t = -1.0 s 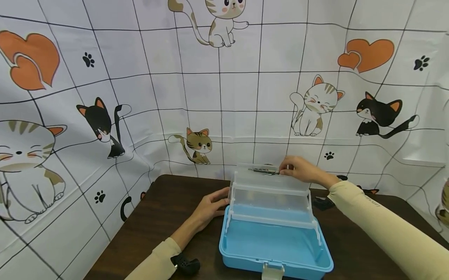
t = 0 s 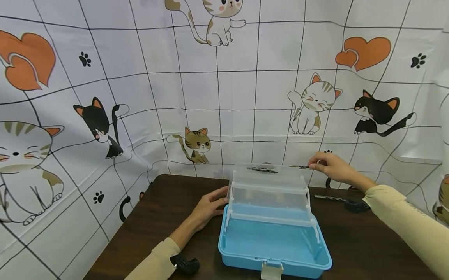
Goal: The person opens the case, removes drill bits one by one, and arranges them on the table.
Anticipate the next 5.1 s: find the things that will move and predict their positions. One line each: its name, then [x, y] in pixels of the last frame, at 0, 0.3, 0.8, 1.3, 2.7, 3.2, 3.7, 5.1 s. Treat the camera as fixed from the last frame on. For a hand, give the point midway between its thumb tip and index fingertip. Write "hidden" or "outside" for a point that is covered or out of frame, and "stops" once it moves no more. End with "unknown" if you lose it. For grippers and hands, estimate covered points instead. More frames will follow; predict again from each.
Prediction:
small thin metal drill bit: [300, 166] [311, 170] [324, 182] [330, 198] stops
right hand: [306, 166] [317, 169] [330, 182] [333, 198] [329, 193] [316, 177] [297, 165] [269, 172]

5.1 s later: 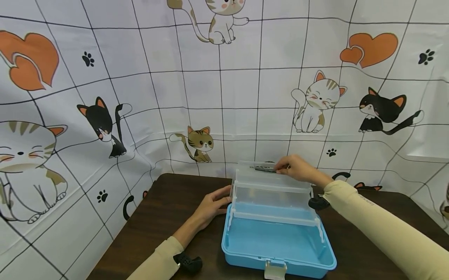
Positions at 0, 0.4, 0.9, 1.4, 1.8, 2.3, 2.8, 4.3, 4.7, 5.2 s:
dark drill bit: [267, 170] [268, 170] [278, 166] [296, 166] [313, 171] [331, 187] [332, 198] [333, 198] [333, 198] hidden
right hand: [273, 171] [274, 168] [284, 164] [303, 165] [320, 171] [337, 187] [339, 200] [336, 192] [326, 180] [294, 164]

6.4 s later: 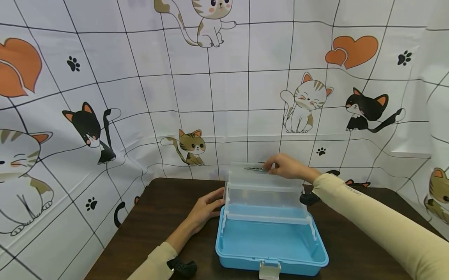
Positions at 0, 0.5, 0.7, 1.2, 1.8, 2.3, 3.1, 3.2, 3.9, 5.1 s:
slender silver drill bit: [257, 169] [257, 170] [257, 169] [258, 168] [276, 163] [302, 166] [324, 198] [324, 199] stops
right hand: [263, 171] [262, 173] [262, 171] [265, 166] [285, 161] [312, 164] [333, 196] [333, 197] [334, 201] [319, 185]

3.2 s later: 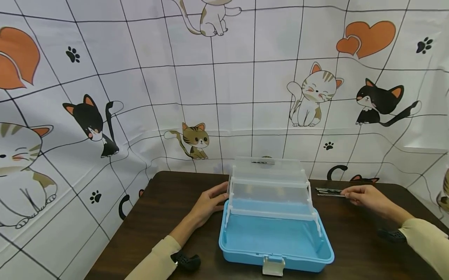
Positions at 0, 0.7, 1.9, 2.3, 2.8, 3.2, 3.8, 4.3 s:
right hand: [339, 193] [340, 196] [325, 180] [308, 167] [280, 160] [272, 163] [270, 164] [268, 166]

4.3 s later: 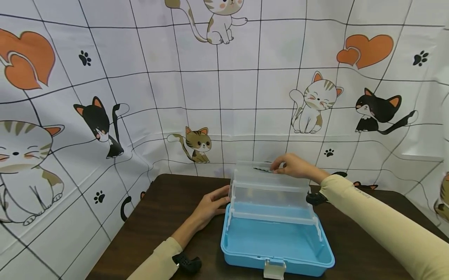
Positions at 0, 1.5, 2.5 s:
black and silver twist drill bit: [265, 170] [311, 170] [331, 202]
right hand: [269, 171] [317, 172] [338, 203]

